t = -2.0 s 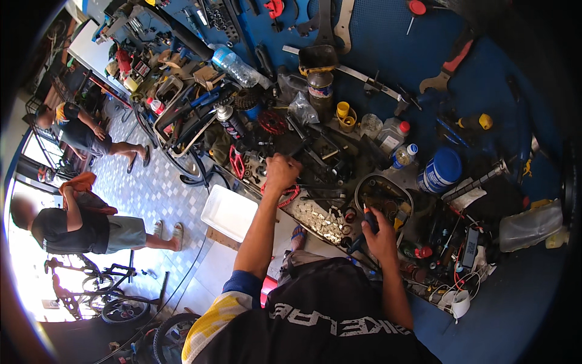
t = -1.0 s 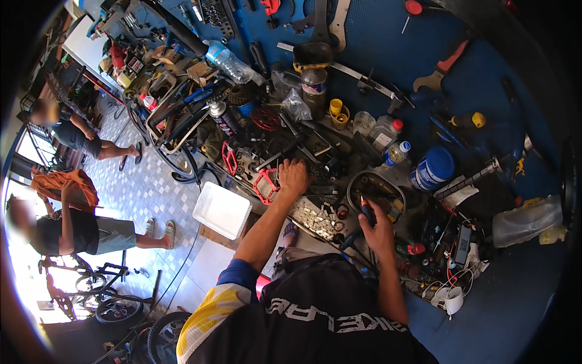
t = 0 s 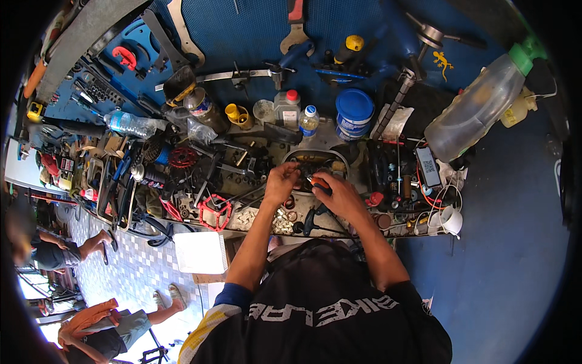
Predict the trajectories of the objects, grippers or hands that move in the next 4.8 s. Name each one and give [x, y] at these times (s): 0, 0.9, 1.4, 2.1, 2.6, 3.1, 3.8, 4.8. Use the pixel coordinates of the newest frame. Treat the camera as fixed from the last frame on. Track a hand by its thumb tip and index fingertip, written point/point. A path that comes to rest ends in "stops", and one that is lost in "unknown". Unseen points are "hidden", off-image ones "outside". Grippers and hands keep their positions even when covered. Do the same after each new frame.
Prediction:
small metal bearing: [300, 170] [301, 171] [299, 171] [292, 169] [288, 169] [291, 176] [289, 175] [295, 179]
left hand: [299, 172]/[299, 165] [298, 173]/[299, 165] [298, 170]/[298, 165] [290, 169]/[291, 167] [290, 174]/[289, 166] [290, 176]/[290, 171] [289, 176]/[289, 171] [295, 179]/[295, 177]

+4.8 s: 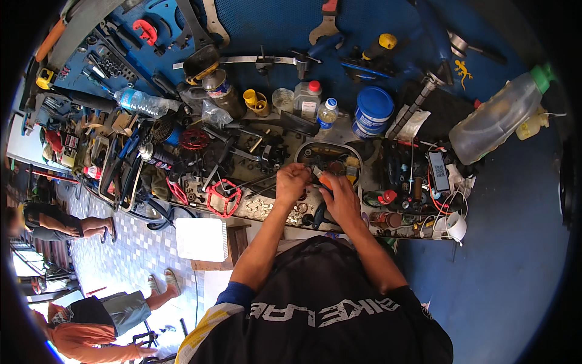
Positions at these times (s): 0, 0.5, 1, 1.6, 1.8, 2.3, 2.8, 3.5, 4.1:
orange and black utility knife: [324, 181] [331, 183] [329, 182] [329, 182] [327, 180] [333, 179] [346, 173] [352, 184] [355, 180]
right hand: [322, 190]/[325, 174] [325, 190]/[330, 172] [322, 190]/[327, 171] [323, 189]/[326, 171] [322, 190]/[325, 170] [324, 186]/[330, 168] [337, 179]/[346, 160] [343, 189]/[353, 170] [346, 186]/[357, 168]

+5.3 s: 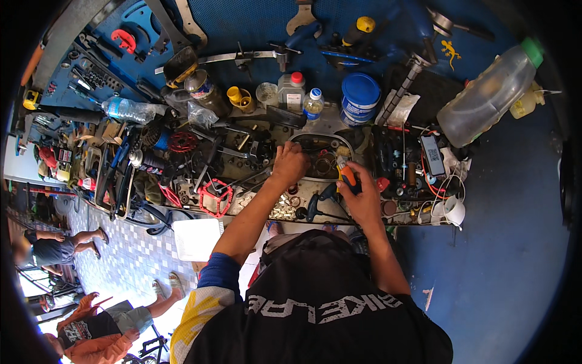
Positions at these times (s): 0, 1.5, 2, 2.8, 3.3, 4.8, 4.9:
orange and black utility knife: [347, 176] [327, 176] [326, 171] [314, 163] [316, 163] [310, 171] [310, 171]
red bearing seal ring: hidden hidden [273, 144] [291, 154] stops
left hand: [305, 165]/[306, 161] [268, 137]/[251, 141] [264, 149]/[263, 152] [282, 162]/[277, 152] [281, 163]/[277, 149] [283, 160]/[275, 166] [283, 160]/[275, 166]
right hand: [339, 183]/[349, 163] [323, 187]/[327, 165] [321, 179]/[322, 156] [312, 175]/[308, 151] [315, 172]/[308, 152] [308, 183]/[312, 162] [309, 183]/[312, 161]

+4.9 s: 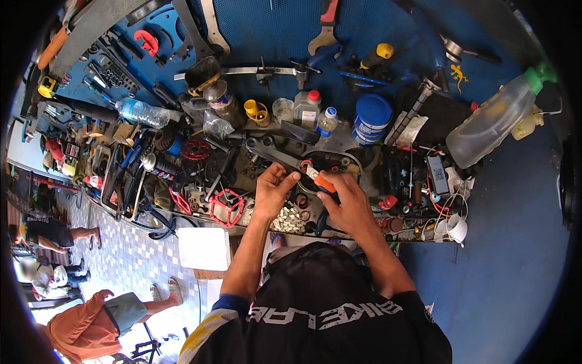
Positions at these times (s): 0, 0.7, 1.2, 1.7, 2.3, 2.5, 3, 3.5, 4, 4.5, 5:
orange and black utility knife: [324, 184] [333, 177] [329, 176] [336, 175] [331, 171] [322, 170] [288, 179] [281, 185] [285, 178] [280, 173] [281, 173]
black bicycle suspension rocker link: [277, 155] [283, 156] [285, 155] [279, 159] [269, 155] [260, 156] [204, 157] [206, 163] [255, 166] stops
red bearing seal ring: [306, 164] [309, 167] [313, 162] [324, 168] hidden hidden hidden hidden hidden hidden hidden
left hand: [298, 172]/[289, 177] [300, 174]/[298, 172] [303, 174]/[298, 173] [299, 175]/[289, 171] [262, 156]/[271, 154] [272, 164]/[266, 146] [246, 160]/[215, 147] [246, 161]/[217, 146] [252, 165]/[255, 168] [254, 169]/[254, 175] [256, 170]/[251, 180]
right hand: [321, 195]/[325, 175] [327, 188]/[331, 164] [324, 187]/[329, 164] [336, 190]/[337, 172] [326, 180]/[332, 159] [321, 178]/[324, 157] [297, 180]/[294, 158] [289, 187]/[286, 165] [292, 185]/[287, 162] [288, 178]/[280, 157] [289, 178]/[282, 158]

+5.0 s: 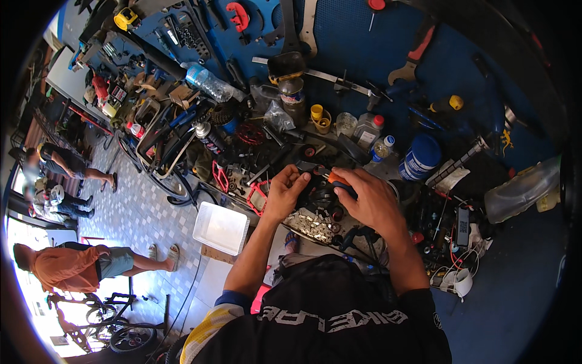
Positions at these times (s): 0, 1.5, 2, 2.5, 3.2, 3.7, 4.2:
orange and black utility knife: [341, 184] [376, 193] [369, 207] [352, 236] [354, 233] [364, 247] [364, 247]
black bicycle suspension rocker link: [310, 173] [348, 182] [311, 174] [315, 175] [305, 165] stops
left hand: [308, 173]/[300, 181] [339, 179]/[332, 186] [310, 174]/[300, 172] [304, 181]/[306, 169] [283, 154]/[305, 163] [207, 160]/[205, 153] [193, 159]/[189, 157]
right hand: [339, 191]/[338, 171] [363, 197]/[376, 181] [364, 209]/[372, 196] [352, 240]/[359, 229] [354, 242]/[366, 228] [328, 219]/[335, 200] [324, 225]/[331, 212]

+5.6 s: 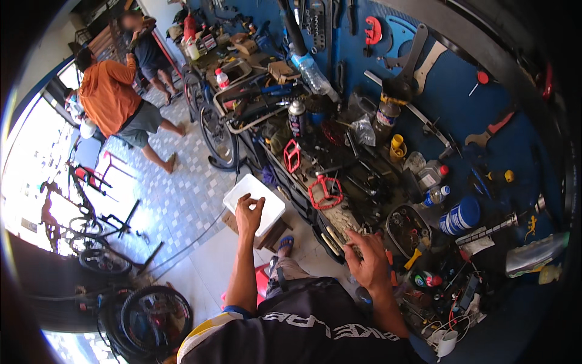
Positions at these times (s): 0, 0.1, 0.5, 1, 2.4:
left hand: [262, 200]/[257, 203] [253, 188]/[248, 196] [287, 168]/[287, 164] [348, 200]/[338, 210] [325, 307]/[334, 306]
right hand: [344, 247]/[346, 231] [327, 236]/[328, 221] [351, 183]/[357, 173] [405, 280]/[412, 295] [324, 357]/[309, 348]

